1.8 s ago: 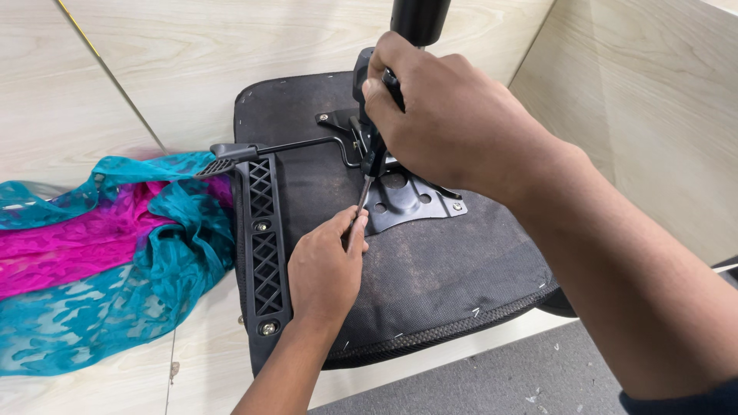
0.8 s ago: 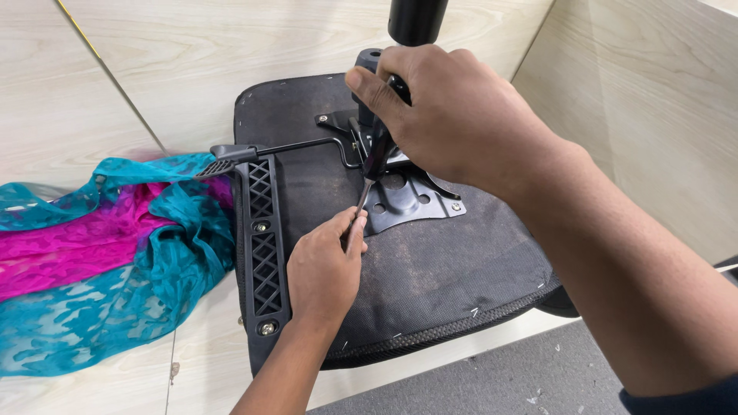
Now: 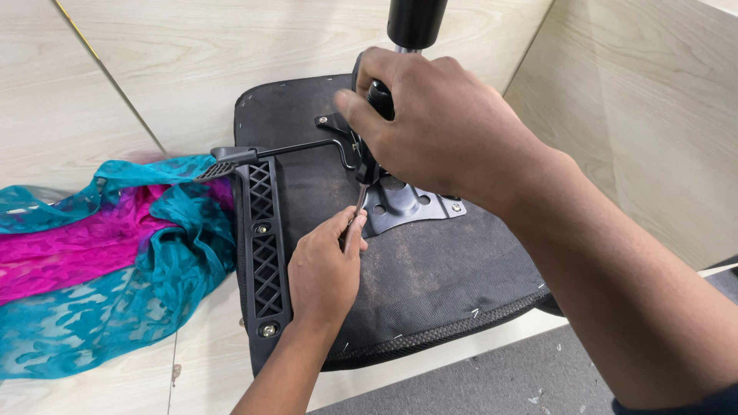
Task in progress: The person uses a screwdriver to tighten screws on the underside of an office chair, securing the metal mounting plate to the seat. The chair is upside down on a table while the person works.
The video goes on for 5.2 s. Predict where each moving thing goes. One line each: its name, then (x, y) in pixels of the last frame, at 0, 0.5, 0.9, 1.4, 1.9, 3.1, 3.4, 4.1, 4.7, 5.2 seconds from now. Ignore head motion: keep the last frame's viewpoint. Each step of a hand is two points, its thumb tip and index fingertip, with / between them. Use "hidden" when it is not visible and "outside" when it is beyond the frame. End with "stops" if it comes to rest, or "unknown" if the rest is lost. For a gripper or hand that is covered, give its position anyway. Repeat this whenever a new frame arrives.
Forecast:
black-handled screwdriver: (370, 159) (386, 156) (380, 155) (385, 155) (385, 154) (379, 155) (381, 154) stops
right hand: (363, 109)/(381, 115) (380, 85)/(406, 95) (368, 79)/(385, 80) (385, 90)/(414, 104) (388, 96)/(418, 119) (378, 83)/(385, 76) (369, 82)/(375, 80) (380, 81)/(406, 101) (381, 78)/(398, 84) (376, 76)/(383, 74)

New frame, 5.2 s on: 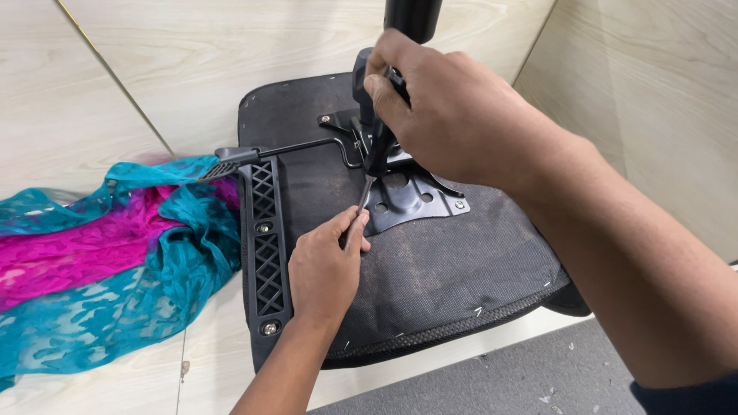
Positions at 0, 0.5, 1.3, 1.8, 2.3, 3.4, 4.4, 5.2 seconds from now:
black-handled screwdriver: (379, 152) (376, 154) (365, 157) (353, 163) (366, 153) (372, 157) (379, 161) (383, 157)
right hand: (366, 76)/(376, 74) (367, 88)/(379, 80) (331, 81)/(355, 92) (329, 96)/(347, 114) (347, 94)/(364, 87) (363, 99)/(392, 110) (365, 94)/(381, 94) (379, 95)/(414, 118)

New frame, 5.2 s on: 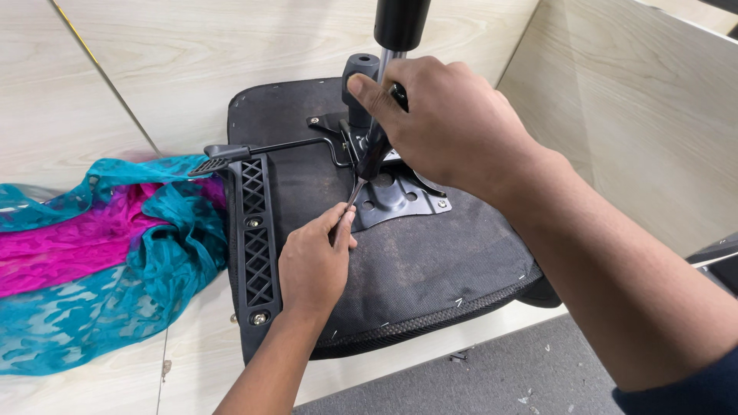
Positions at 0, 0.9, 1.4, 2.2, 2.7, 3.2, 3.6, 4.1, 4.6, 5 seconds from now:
black-handled screwdriver: (374, 154) (367, 156) (367, 151) (356, 152) (360, 150) (352, 160) (353, 154) (362, 152) (363, 148) (358, 152)
left hand: (351, 216)/(350, 207) (351, 218)/(353, 214) (349, 216)/(344, 218) (349, 216)/(343, 201) (347, 222)/(345, 212) (348, 220)/(351, 213) (350, 220)/(349, 214) (352, 218)/(349, 222) (348, 220)/(352, 209) (350, 218)/(354, 206)
right hand: (372, 96)/(403, 120) (360, 96)/(389, 107) (353, 85)/(385, 92) (349, 95)/(375, 99) (341, 88)/(369, 84) (323, 93)/(359, 103) (331, 93)/(365, 100) (342, 87)/(364, 86) (346, 85)/(358, 82) (342, 92)/(350, 92)

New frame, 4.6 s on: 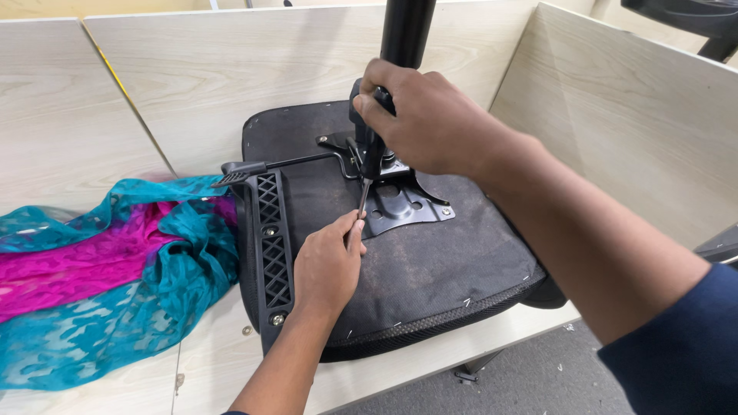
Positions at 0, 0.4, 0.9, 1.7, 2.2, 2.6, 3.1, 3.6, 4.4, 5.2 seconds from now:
black-handled screwdriver: (374, 157) (369, 160) (372, 161) (359, 164) (381, 178) (414, 179) (430, 219) (428, 222) (390, 182) (329, 200)
small metal screw: hidden hidden hidden hidden hidden (352, 243) (351, 243) (338, 260) (234, 274) (210, 280)
left hand: (358, 227)/(361, 217) (360, 225)/(363, 215) (362, 228)/(363, 217) (362, 226)/(364, 221) (372, 235)/(370, 236) (368, 236)/(366, 237) (367, 248)/(357, 246) (351, 253)/(349, 255) (245, 268)/(241, 255) (221, 283)/(216, 274)
right hand: (359, 100)/(367, 98) (355, 106)/(362, 106) (359, 95)/(372, 95) (329, 114)/(335, 103) (359, 134)/(372, 128) (431, 139)/(446, 146) (464, 190)/(461, 211) (465, 192)/(460, 211) (437, 182)/(417, 194) (332, 236)/(353, 219)

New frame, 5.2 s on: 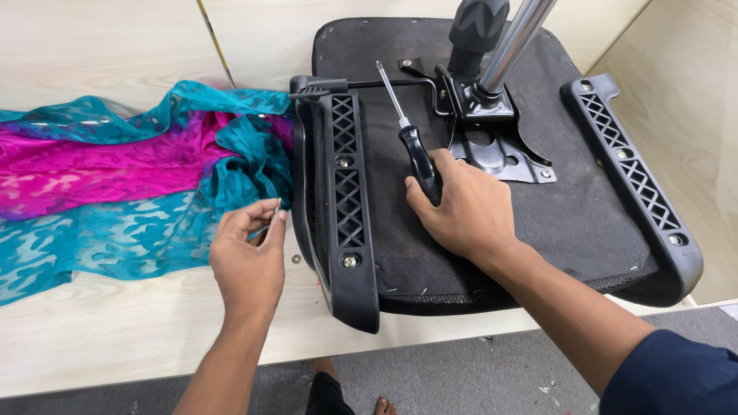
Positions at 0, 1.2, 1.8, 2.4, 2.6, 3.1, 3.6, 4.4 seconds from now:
black-handled screwdriver: (412, 141) (411, 138) (419, 138) (531, 156) (590, 159) (697, 154) (663, 137) (674, 100)
small metal screw: (277, 209) (246, 269) (296, 247) (296, 247) (296, 247) (296, 247) (296, 247) hidden
left hand: (283, 214)/(278, 204) (263, 264)/(261, 258) (234, 242)/(233, 230) (438, 163)/(448, 152) (483, 185)/(486, 168) (524, 200)/(523, 178) (538, 195)/(543, 158) (563, 184)/(564, 165)
right hand: (409, 183)/(433, 167) (407, 181)/(430, 167) (420, 176)/(436, 171) (559, 155)/(555, 148) (648, 139)/(628, 142) outside (679, 95)/outside (687, 64)/outside

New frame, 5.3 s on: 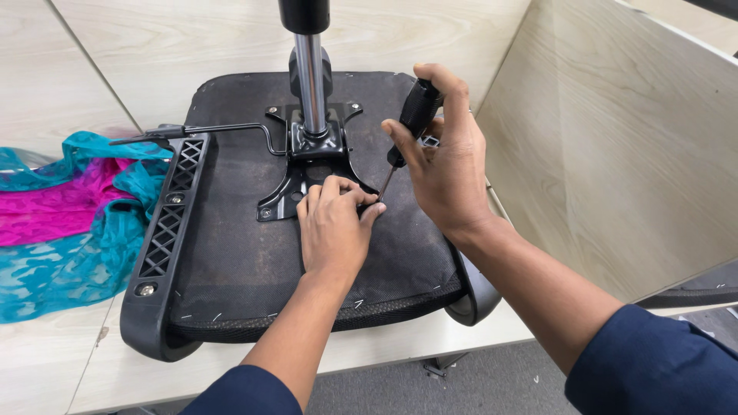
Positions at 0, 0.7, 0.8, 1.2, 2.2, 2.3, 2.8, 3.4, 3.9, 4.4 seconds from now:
black-handled screwdriver: (402, 145) (400, 142) (396, 142) (394, 139) (400, 137) (402, 137) (388, 138) (399, 139) stops
left hand: (381, 210)/(373, 203) (364, 210)/(366, 204) stops
right hand: (386, 123)/(419, 70) (386, 116)/(419, 63) (380, 115)/(413, 61) (378, 69)/(402, 90) (386, 80)/(429, 100) (392, 87)/(421, 97) (365, 94)/(381, 86) (406, 106)/(419, 89) (393, 98)/(404, 75) (380, 90)/(390, 73)

